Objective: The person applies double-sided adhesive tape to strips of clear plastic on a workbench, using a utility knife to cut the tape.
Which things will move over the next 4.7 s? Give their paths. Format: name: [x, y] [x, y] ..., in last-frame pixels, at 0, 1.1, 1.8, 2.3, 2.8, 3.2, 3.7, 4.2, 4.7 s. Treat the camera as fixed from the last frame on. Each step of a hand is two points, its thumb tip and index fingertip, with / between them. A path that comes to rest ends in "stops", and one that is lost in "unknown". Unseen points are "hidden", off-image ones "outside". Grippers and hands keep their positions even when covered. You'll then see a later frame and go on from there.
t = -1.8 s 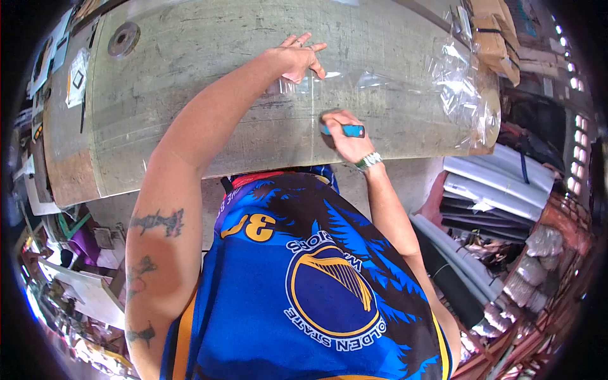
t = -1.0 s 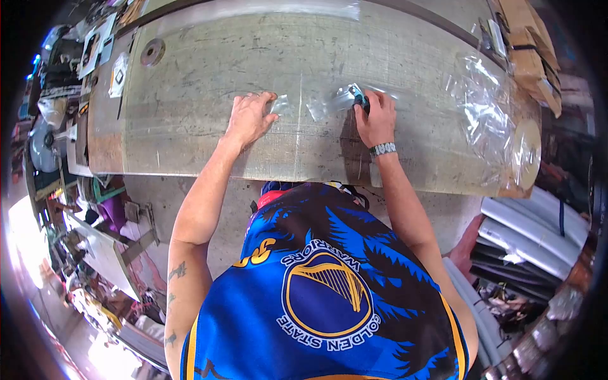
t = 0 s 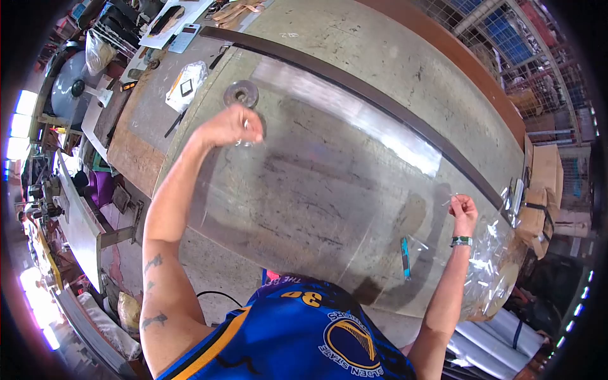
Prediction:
blue utility knife: [406, 257] [406, 257] [404, 251] [387, 262] [421, 275] stops
long tangled clear plastic film: [486, 266] [486, 266] [486, 266] [481, 263] [482, 271] [492, 277] [478, 276] [466, 275] [461, 264]
clear plastic strip: [351, 176] [359, 115] [368, 116] hidden hidden hidden hidden hidden hidden
left hand: [260, 140]/[259, 136] [261, 64]/[256, 62] [291, 77]/[284, 63] [428, 257]/[432, 244] [410, 253]/[401, 250] [332, 255]/[327, 255] [217, 192]/[212, 197] [182, 143]/[179, 143] [181, 137]/[173, 133]
right hand: [454, 198]/[456, 198] [444, 168]/[443, 167] [421, 257]/[426, 253] [400, 276]/[403, 269] [434, 282]/[444, 273] [388, 282]/[390, 273] [371, 252]/[374, 250] [338, 223]/[342, 224] [337, 220]/[339, 222]

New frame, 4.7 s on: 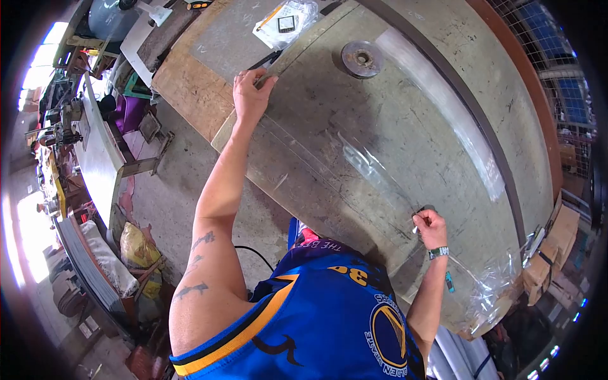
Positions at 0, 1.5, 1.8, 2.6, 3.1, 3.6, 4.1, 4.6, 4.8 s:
blue utility knife: [449, 281] [449, 281] [449, 281] [449, 281] [447, 276] [448, 295] [425, 278] [428, 256] [427, 254]
left hand: [273, 78]/[262, 71] [279, 78]/[266, 71] [278, 77]/[265, 70] [431, 234]/[442, 239] [430, 235]/[441, 237] [429, 233]/[441, 235] [430, 230]/[441, 233] stops
right hand: [415, 217]/[416, 219] [440, 241]/[444, 243] [438, 239]/[444, 241] [436, 238]/[445, 230] [450, 288]/[457, 285] [452, 293]/[452, 289] [437, 274]/[431, 268] [438, 250]/[437, 246] [437, 246]/[437, 242]

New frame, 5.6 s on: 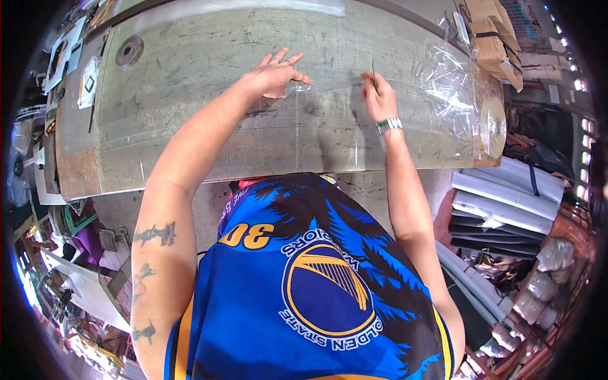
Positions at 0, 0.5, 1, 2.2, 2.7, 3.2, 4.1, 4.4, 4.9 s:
blue utility knife: [374, 82] [356, 77] [358, 122] stops
clear plastic strip: [195, 109] [197, 119] [196, 134] [227, 4] [236, 7] [238, 5] hidden hidden hidden
left hand: [279, 96]/[309, 80] [286, 118]/[296, 71] [299, 118]/[290, 116] [140, 22]/[135, 26] [140, 22]/[133, 26] [134, 24]/[132, 25] [401, 96]/[405, 72] [401, 86]/[392, 88] [273, 26]/[267, 27]
right hand: [366, 83]/[367, 76] [355, 87]/[364, 76] [309, 110]/[303, 101] outside [347, 4]/[349, 4] [359, 14]/[357, 10] [359, 123]/[357, 111] [393, 123]/[396, 111] [388, 73]/[386, 70]

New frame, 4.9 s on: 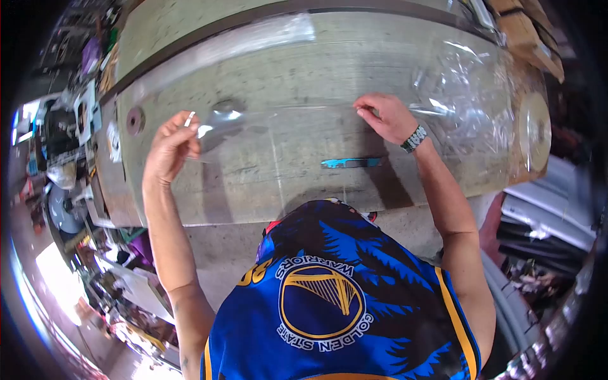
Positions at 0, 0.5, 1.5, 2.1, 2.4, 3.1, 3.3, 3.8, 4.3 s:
long tangled clear plastic film: [458, 104] [446, 106] [326, 161] [239, 135] [231, 133] [255, 109] [280, 105] [330, 117] [443, 118]
left hand: [196, 124]/[196, 122] [290, 160]/[282, 113] [135, 188]/[135, 191] [128, 171]/[122, 172] [128, 172]/[122, 173] [129, 170]/[126, 170] [128, 170]/[125, 171] [129, 169]/[126, 170] [157, 144]/[150, 137]
right hand: [361, 110]/[359, 105] [296, 148]/[295, 146] [269, 135]/[275, 133] [268, 141]/[271, 138] [274, 141]/[278, 137] [273, 140]/[283, 138] [279, 136]/[289, 133] [281, 131]/[296, 124] [283, 132]/[298, 122]

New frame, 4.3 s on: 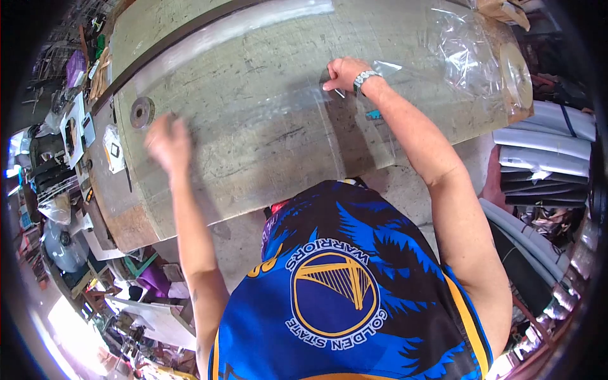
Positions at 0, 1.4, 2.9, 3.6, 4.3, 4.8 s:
blue utility knife: [375, 115] [379, 115] [336, 111] [363, 114] [353, 89] [353, 89]
clear plastic strip: hidden hidden hidden [217, 147] [220, 158] [229, 149]
left hand: [180, 121]/[169, 116] [305, 100]/[319, 87] [302, 97]/[318, 85] [298, 103]/[319, 84] [306, 132]/[299, 129] [281, 121]/[272, 118]
right hand: [326, 89]/[337, 79] [386, 122]/[390, 113] [317, 96]/[319, 95] [355, 113]/[353, 106] [346, 109]/[344, 88] [326, 74]/[328, 72]

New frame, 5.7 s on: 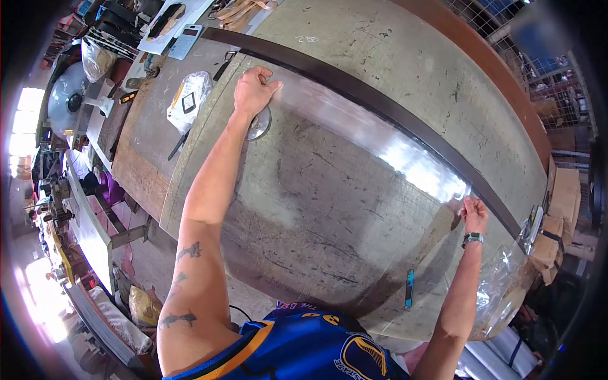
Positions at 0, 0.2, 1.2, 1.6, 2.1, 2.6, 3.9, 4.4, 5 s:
blue utility knife: [409, 289] [409, 289] [412, 283] [389, 297] [398, 305] stops
long tangled clear plastic film: [494, 290] [494, 290] [494, 290] [484, 290] [484, 293] [492, 301] [467, 327] [462, 317] [459, 313]
clear plastic strip: [380, 138] [380, 138] [396, 142] hidden hidden hidden hidden hidden hidden
left hand: [278, 83]/[268, 80] [276, 83]/[265, 77] [301, 91]/[291, 77] [436, 296]/[452, 283] [433, 289]/[433, 288] [376, 270]/[376, 255] [193, 197]/[191, 194] [184, 169]/[176, 163] [179, 165]/[176, 161]
right hand: [467, 195]/[468, 205] [464, 198]/[465, 203] [414, 295]/[421, 290] [396, 309]/[400, 302] [454, 308]/[464, 302] [436, 303]/[437, 299] [374, 280]/[378, 276] [365, 267]/[368, 267] [368, 268]/[370, 267]

